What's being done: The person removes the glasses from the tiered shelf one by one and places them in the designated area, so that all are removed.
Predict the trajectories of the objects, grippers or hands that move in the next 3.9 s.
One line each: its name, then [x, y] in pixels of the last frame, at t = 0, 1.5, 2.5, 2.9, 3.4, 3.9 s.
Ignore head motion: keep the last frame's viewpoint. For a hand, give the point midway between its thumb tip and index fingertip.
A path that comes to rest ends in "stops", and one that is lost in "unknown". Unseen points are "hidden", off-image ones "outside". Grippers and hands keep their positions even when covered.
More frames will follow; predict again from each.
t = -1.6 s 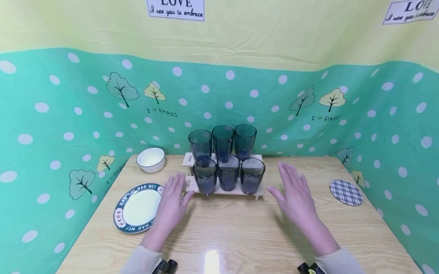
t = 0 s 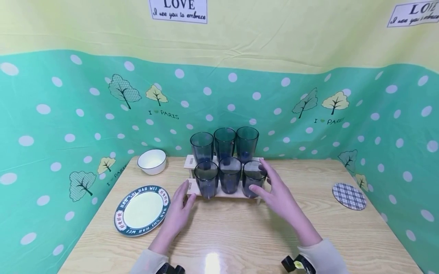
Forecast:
smoky grey drinking glass: [254, 180] [255, 180] [271, 172] [280, 168] [286, 167] [285, 167]
right hand: [254, 172] [253, 174] [271, 164] [281, 160] [288, 158] [287, 158]

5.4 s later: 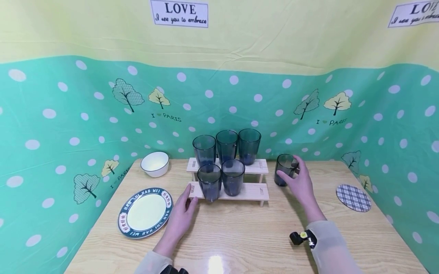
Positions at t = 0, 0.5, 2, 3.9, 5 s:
right hand: [286, 163] [289, 160] [254, 156] [231, 173] [231, 173]

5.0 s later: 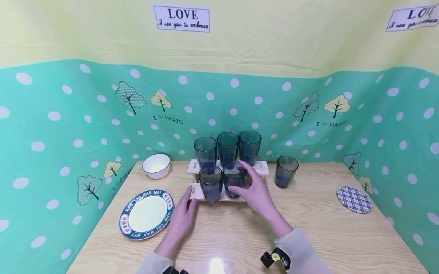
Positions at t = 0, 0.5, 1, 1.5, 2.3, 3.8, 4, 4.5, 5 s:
smoky grey drinking glass: [234, 180] [241, 180] [258, 181] [279, 182] [307, 180] [306, 174] stops
right hand: [232, 174] [239, 175] [256, 177] [280, 176] [309, 173] [309, 167] stops

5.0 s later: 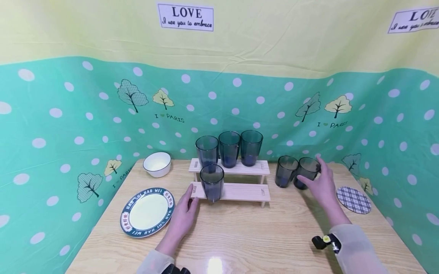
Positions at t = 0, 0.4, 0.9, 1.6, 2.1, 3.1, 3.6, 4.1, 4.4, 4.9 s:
right hand: [309, 166] [309, 162] [293, 157] [252, 163] [229, 169] [211, 177] stops

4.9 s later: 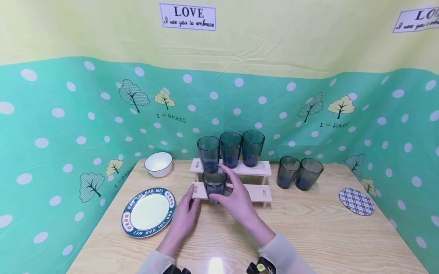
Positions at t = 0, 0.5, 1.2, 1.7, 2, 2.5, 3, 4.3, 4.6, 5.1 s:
smoky grey drinking glass: [215, 185] [228, 185] [264, 186] [286, 185] [300, 185] [324, 181] [336, 178] [330, 177] stops
right hand: [213, 180] [227, 181] [263, 183] [287, 181] [302, 179] [327, 176] [341, 171] [337, 171] stops

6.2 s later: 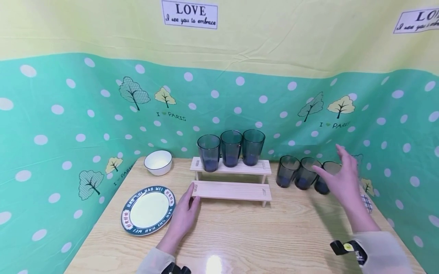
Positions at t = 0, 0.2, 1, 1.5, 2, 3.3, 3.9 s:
right hand: [327, 155] [317, 150] [272, 140] [259, 138] [255, 138] [253, 139] [259, 140]

